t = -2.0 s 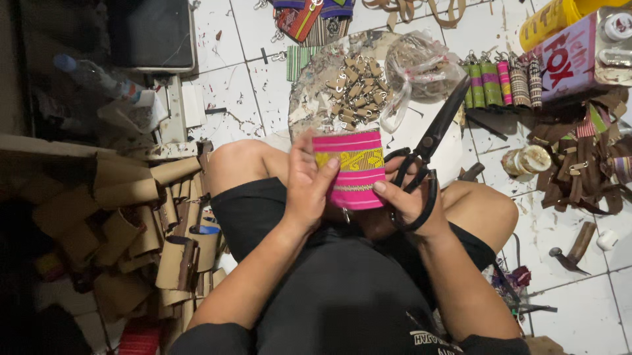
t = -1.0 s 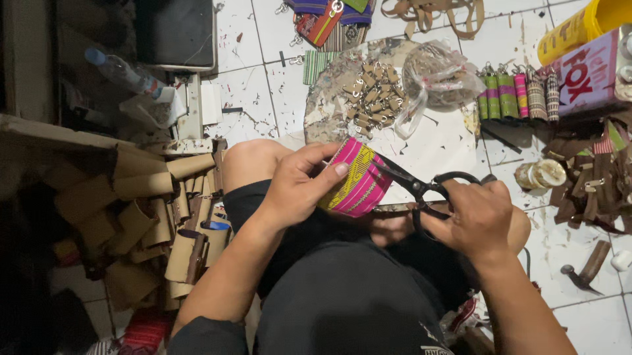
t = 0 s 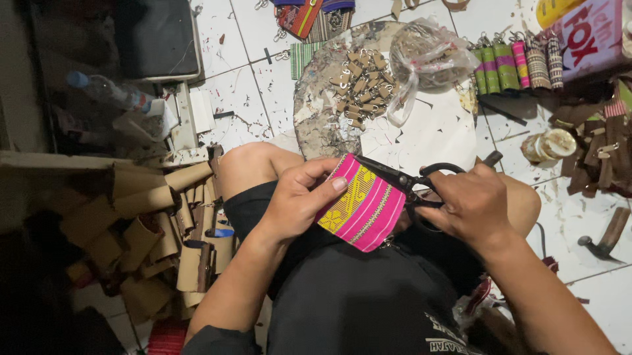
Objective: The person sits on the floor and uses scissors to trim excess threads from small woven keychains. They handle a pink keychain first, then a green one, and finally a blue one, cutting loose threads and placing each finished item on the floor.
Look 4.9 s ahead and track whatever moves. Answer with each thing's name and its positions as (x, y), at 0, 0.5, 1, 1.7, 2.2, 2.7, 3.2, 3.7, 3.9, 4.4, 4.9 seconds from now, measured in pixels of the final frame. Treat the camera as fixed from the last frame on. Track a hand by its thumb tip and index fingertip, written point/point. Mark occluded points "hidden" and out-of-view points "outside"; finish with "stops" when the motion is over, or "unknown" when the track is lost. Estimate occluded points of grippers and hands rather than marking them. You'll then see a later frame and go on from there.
pink and yellow woven keychain wallet: (361, 203) (382, 192) (378, 217) (384, 186) (294, 159) (264, 152) (286, 159) (295, 154) (289, 156) (340, 157) (340, 144)
large black scissors: (408, 183) (449, 157) (442, 161) (444, 161) (460, 168) (385, 184) (384, 182) (385, 181) (406, 174) (428, 178) (401, 202)
left hand: (348, 183)/(355, 166) (349, 182)/(360, 159) (349, 189)/(368, 162) (363, 220)/(336, 136) (269, 165)/(284, 106) (229, 171)/(248, 94) (260, 175)/(280, 102) (270, 166)/(289, 101) (257, 166)/(288, 101) (353, 178)/(333, 127) (402, 190)/(394, 183)
right hand: (413, 204)/(431, 182) (401, 192)/(404, 166) (400, 215)/(398, 185) (405, 193)/(414, 178) (445, 198)/(438, 146) (394, 203)/(408, 200) (374, 206)/(412, 195) (374, 213)/(413, 199) (397, 202)/(413, 186) (462, 199)/(398, 197) (462, 222)/(372, 229)

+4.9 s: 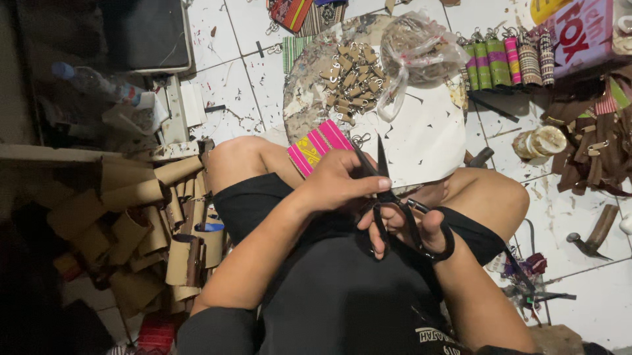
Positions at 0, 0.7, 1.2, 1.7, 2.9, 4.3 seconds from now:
pink and yellow woven keychain wallet: (318, 148) (318, 148) (331, 148) (312, 141) (340, 176) (339, 173)
large black scissors: (388, 198) (369, 206) (430, 175) (419, 185) (382, 195) (395, 202)
left hand: (389, 186)/(382, 179) (350, 155)/(347, 149) (344, 179)/(322, 125) (306, 137)/(313, 124) (363, 160)/(345, 122) (371, 175)/(343, 114)
right hand: (447, 219)/(360, 225) (416, 229)/(353, 236) (459, 199)/(398, 188) (437, 214)/(388, 186) (377, 241)/(367, 218) (388, 254)/(388, 227)

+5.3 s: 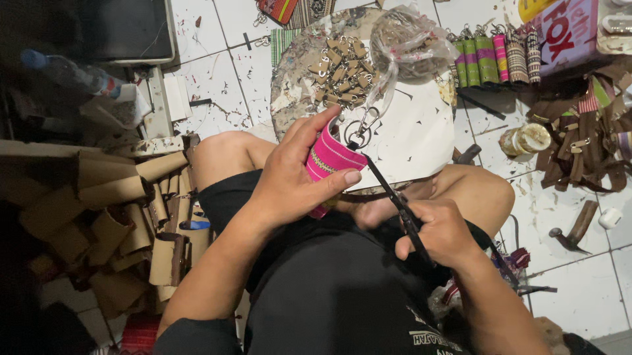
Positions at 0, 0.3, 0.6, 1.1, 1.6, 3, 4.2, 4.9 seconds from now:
pink and yellow woven keychain wallet: (333, 162) (318, 155) (317, 184) (312, 186) (299, 145) (351, 165) (323, 155) (332, 164)
large black scissors: (401, 205) (407, 185) (391, 188) (374, 209) (394, 183) (452, 155) (377, 182) (380, 185)
left hand: (357, 180)/(336, 110) (326, 156)/(325, 108) (314, 214)/(358, 149) (322, 214)/(354, 158) (270, 141)/(312, 104) (358, 181)/(333, 142) (327, 162)/(315, 131) (338, 170)/(326, 142)
right hand: (394, 256)/(409, 231) (402, 231)/(402, 216) (440, 219)/(371, 233) (418, 242)/(366, 253) (416, 210)/(372, 221) (378, 173)/(387, 160) (378, 234)/(352, 208) (379, 232)/(357, 209)

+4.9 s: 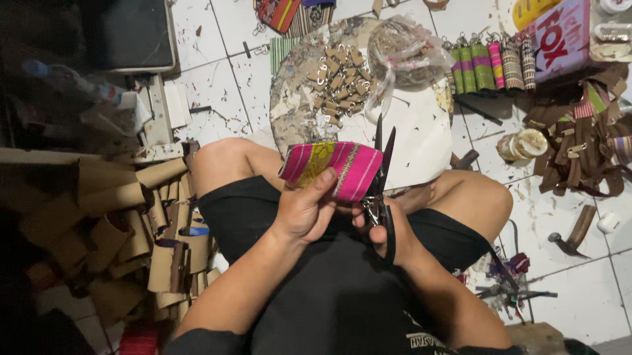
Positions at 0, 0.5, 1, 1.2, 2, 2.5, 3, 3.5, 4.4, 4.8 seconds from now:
pink and yellow woven keychain wallet: (331, 169) (326, 163) (316, 144) (311, 142) (364, 199) (352, 177) (353, 178) (350, 176) (325, 165) (321, 166)
large black scissors: (378, 189) (383, 194) (383, 198) (380, 199) (432, 166) (390, 178) (384, 185) (383, 184) (383, 198) (387, 199)
left hand: (336, 175)/(325, 147) (331, 170)/(314, 139) (323, 155)/(293, 118) (317, 151)/(285, 115) (344, 166)/(356, 146) (360, 168)/(343, 140) (358, 169)/(337, 136) (360, 173)/(337, 134) (345, 174)/(320, 125) (330, 166)/(319, 131)
right hand: (378, 236)/(356, 213) (384, 248)/(372, 221) (380, 254)/(374, 224) (373, 254)/(369, 223) (370, 193)/(368, 196) (370, 218)/(368, 206) (372, 231)/(348, 177) (370, 239)/(362, 206) (391, 249)/(366, 226) (389, 249)/(362, 217)

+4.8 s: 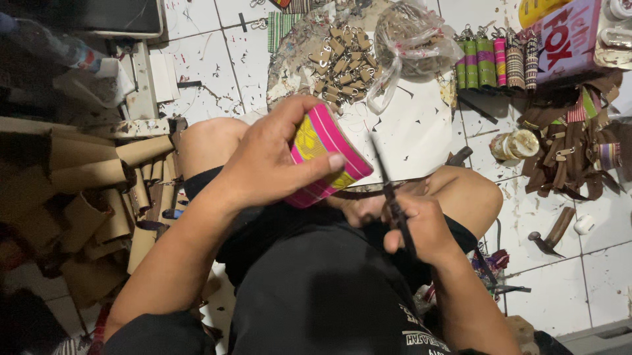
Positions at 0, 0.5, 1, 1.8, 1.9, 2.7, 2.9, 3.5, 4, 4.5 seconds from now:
pink and yellow woven keychain wallet: (327, 158) (342, 188) (340, 149) (343, 150) (342, 149) (325, 140) (315, 129) (329, 153) (331, 152) (326, 164)
large black scissors: (390, 195) (439, 167) (423, 164) (396, 174) (395, 173) (394, 184) (395, 172) (381, 177) (384, 161) (384, 161)
left hand: (337, 159)/(326, 119) (319, 160)/(334, 157) (313, 153)/(308, 134) (316, 155)/(311, 139) (315, 155)/(311, 140) (301, 143)/(297, 121) (288, 132)/(284, 110) (311, 153)/(314, 137) (343, 174)/(322, 115) (314, 188)/(322, 118)
right hand: (390, 247)/(362, 212) (374, 193)/(376, 185) (390, 192)/(378, 182) (392, 224)/(367, 193) (393, 226)/(371, 198) (396, 236)/(383, 206) (385, 217)/(385, 194) (393, 180)/(378, 162) (353, 195)/(344, 173) (357, 207)/(368, 195)

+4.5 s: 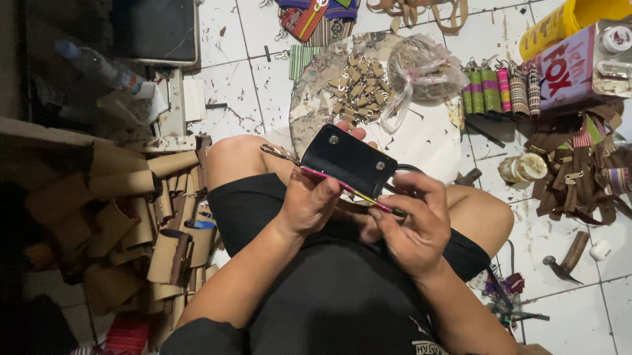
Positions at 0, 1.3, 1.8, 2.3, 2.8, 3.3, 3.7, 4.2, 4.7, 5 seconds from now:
pink and yellow woven keychain wallet: (348, 168) (352, 173) (358, 165) (376, 183) (371, 182) (367, 179) (370, 184) (371, 207) (378, 193) (377, 184)
left hand: (338, 185)/(345, 128) (352, 161)/(354, 143) (339, 157)/(350, 142) (358, 187)/(366, 158) (353, 173)/(358, 158) (357, 171)/(357, 155) (348, 193)/(358, 159) (342, 213)/(360, 186) (357, 189)/(369, 173) (362, 174)/(368, 173)
right hand: (374, 208)/(385, 196) (379, 191)/(405, 189) (376, 202)/(412, 184) (394, 208)/(418, 204) (398, 203)/(431, 200) (388, 196)/(393, 189) (395, 208)/(413, 205) (400, 225)/(417, 229) (405, 210)/(435, 214) (407, 202)/(433, 202)

